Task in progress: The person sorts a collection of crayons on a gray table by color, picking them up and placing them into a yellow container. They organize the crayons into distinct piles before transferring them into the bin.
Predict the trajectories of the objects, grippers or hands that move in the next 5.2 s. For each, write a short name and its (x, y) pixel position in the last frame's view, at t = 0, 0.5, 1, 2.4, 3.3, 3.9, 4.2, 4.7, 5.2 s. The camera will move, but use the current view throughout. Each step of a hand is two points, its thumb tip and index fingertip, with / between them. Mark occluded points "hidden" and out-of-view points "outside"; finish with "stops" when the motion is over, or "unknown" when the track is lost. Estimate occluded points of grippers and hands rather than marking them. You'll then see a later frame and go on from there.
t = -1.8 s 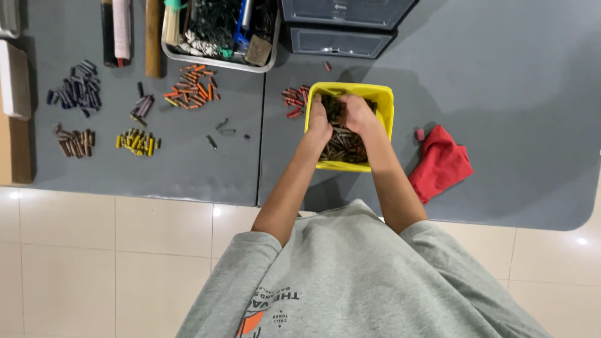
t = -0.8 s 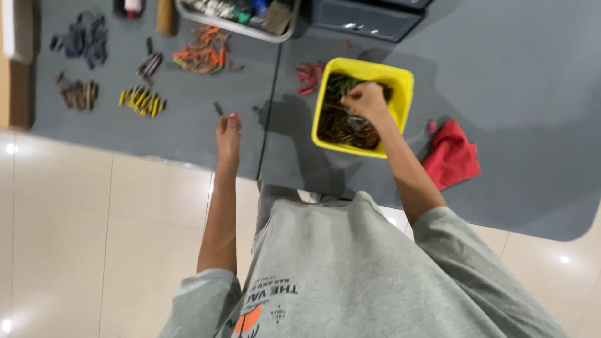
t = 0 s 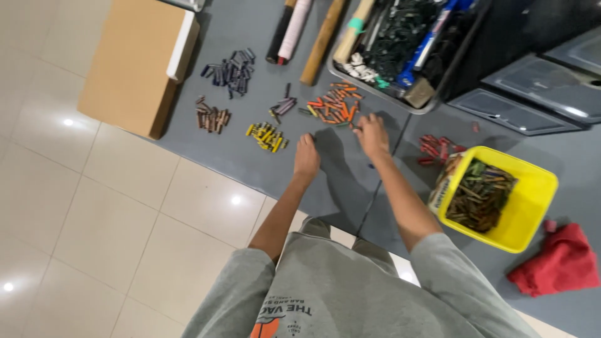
yellow plastic container: (495, 199) (495, 199) (495, 199) (534, 241) (523, 245) stops
bunch of red crayons: (439, 149) (439, 149) (439, 149) (439, 149) (445, 158) (449, 155) (446, 150) (403, 145) (396, 160)
small bunch of dark gray crayons: (358, 128) (343, 135) (379, 168) outside hidden hidden hidden hidden hidden
left hand: (311, 148)/(311, 138) (300, 123)/(301, 112) (370, 166)/(368, 164) (468, 229)/(471, 214) (440, 179)/(458, 157) (443, 171)/(454, 165) (440, 162)/(453, 158) (411, 161)/(423, 156) (408, 165)/(419, 162)
right hand: (355, 130)/(361, 125) (341, 144)/(342, 135) (374, 162)/(372, 161) (549, 203)/(559, 198) (482, 153)/(502, 148) (473, 136)/(483, 137) (484, 133)/(491, 138) (530, 203)/(533, 204) outside

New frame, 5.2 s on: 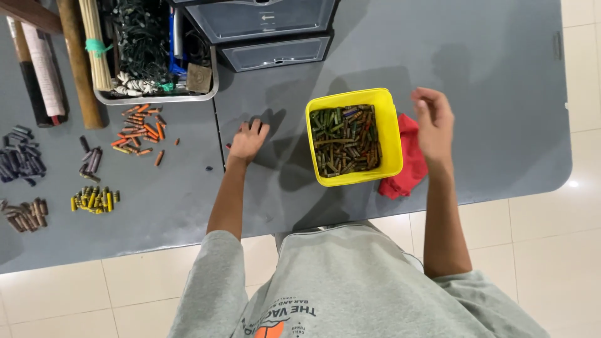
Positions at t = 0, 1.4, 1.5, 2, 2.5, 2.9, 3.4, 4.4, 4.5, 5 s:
yellow plastic container: (354, 137) (354, 137) (354, 137) (354, 137) (354, 137) (354, 137) (354, 137) (345, 130) (346, 132) (278, 159)
bunch of red crayons: (246, 137) (364, 119) stops
left hand: (257, 134)/(261, 126) (375, 113)/(372, 99) (354, 99)/(356, 92) (273, 147)/(263, 134) (264, 147)/(258, 138) (264, 146)/(261, 141) (293, 161)/(295, 163) (320, 108)/(326, 102) (300, 119)/(307, 113) (209, 192)/(204, 182)
right hand: (419, 101)/(415, 93) (414, 140)/(410, 135) (398, 139)/(397, 133) (364, 137)/(365, 132) (363, 135)/(359, 131) (335, 105)/(334, 100) (288, 104)/(284, 103) (378, 113)/(387, 106) (377, 123)/(385, 115) (302, 150)/(306, 138)

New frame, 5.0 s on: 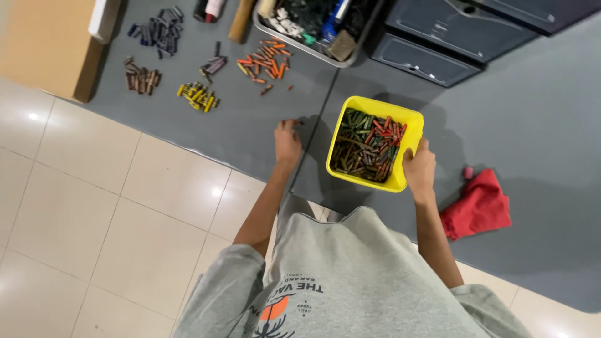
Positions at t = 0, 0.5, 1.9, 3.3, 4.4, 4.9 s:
yellow plastic container: (375, 144) (350, 150) (335, 135) stops
bunch of yellow crayons: (198, 97) (198, 97) (204, 107) (187, 94) (307, 112) (311, 126)
left hand: (294, 133)/(297, 121) (292, 112)/(291, 109) (202, 99)/(203, 88) (183, 89)/(193, 90) (238, 126)/(226, 108) (242, 123)/(234, 121)
right hand: (408, 149)/(418, 142) (383, 152)/(392, 143) (201, 124)/(223, 96) (191, 99)/(194, 91) (298, 109)/(303, 107) (301, 134)/(307, 120)

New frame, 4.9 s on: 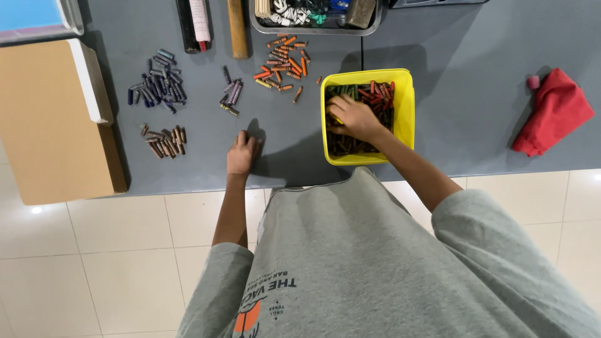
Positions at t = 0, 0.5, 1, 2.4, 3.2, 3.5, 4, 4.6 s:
bunch of yellow crayons: (336, 116) (355, 121) hidden (340, 121) stops
bunch of brown crayons: (165, 142) (165, 142) (165, 142) (165, 142) (165, 142) (198, 160) (201, 155) (216, 138)
left hand: (260, 142)/(253, 143) (352, 112)/(354, 108) (362, 127)/(369, 122) (299, 95)/(299, 91) (195, 179)/(192, 177) (179, 171)/(172, 164) (209, 161)/(203, 151) (212, 142)/(213, 142)
right hand: (328, 128)/(329, 112) (389, 94)/(388, 86) (382, 107)/(381, 99) (308, 102)/(314, 97) (314, 126)/(316, 112) (228, 148)/(231, 136) (203, 191)/(183, 162) (207, 163)/(203, 153)

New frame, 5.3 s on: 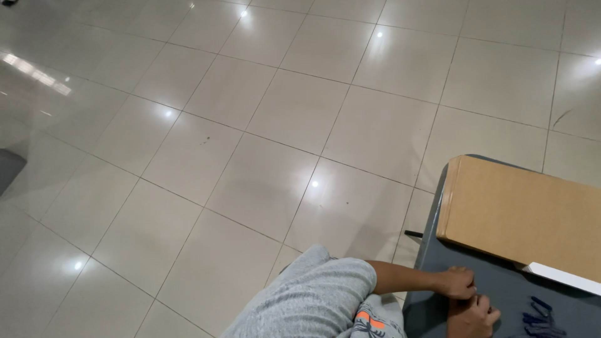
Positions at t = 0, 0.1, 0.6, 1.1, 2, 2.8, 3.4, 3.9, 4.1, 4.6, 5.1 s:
bunch of brown crayons: (471, 296) (474, 292) (453, 308) outside outside outside outside stops
bunch of purple crayons: outside outside outside outside outside outside outside outside outside (514, 332) (497, 321)
left hand: (478, 293)/(472, 285) (482, 288)/(473, 284) (466, 310)/(465, 308) (466, 305)/(461, 311) (476, 325)/(487, 333) outside outside (469, 291)/(472, 291) (466, 294)/(470, 293) (453, 271)/(454, 273) (460, 281)/(460, 282)
right hand: (459, 294)/(468, 300) (465, 292)/(472, 296) (471, 306)/(480, 302) outside outside outside outside outside (501, 330)/outside (518, 320)/(527, 333) (492, 305)/(499, 311)

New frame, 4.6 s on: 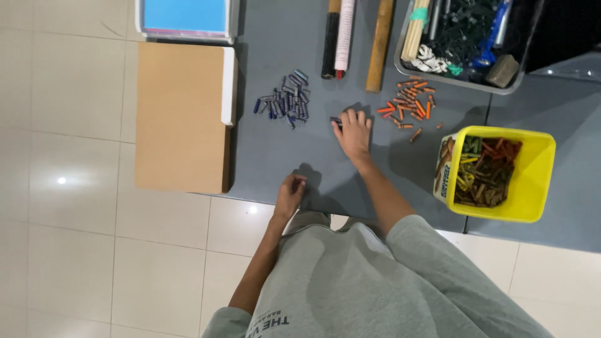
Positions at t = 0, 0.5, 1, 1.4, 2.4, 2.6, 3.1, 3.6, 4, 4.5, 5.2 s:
bunch of purple crayons: (344, 120) (341, 139) (480, 179) (511, 180) (487, 189) hidden hidden hidden hidden hidden hidden
bunch of dark blue crayons: (285, 100) (285, 100) (285, 100) (285, 100) (285, 100) (285, 100) (285, 100) (304, 131) (293, 127) (291, 125) (312, 145)
left hand: (303, 182)/(305, 179) (311, 179)/(312, 176) (332, 183)/(333, 182) (369, 195)/(369, 194) (366, 200)/(368, 195) (358, 197)/(360, 194) (293, 159)/(294, 156) (285, 135)/(274, 120) (295, 137)/(286, 115) (303, 140)/(293, 117) (303, 166)/(301, 138)
right hand: (333, 123)/(342, 116) (325, 147)/(329, 141) (456, 168)/(460, 170) (493, 176)/(493, 171) (479, 192)/(476, 191) (495, 208)/(491, 207) (449, 173)/(446, 169) (306, 164)/(300, 111) (297, 143)/(293, 119) (297, 133)/(301, 124) (344, 158)/(345, 155)

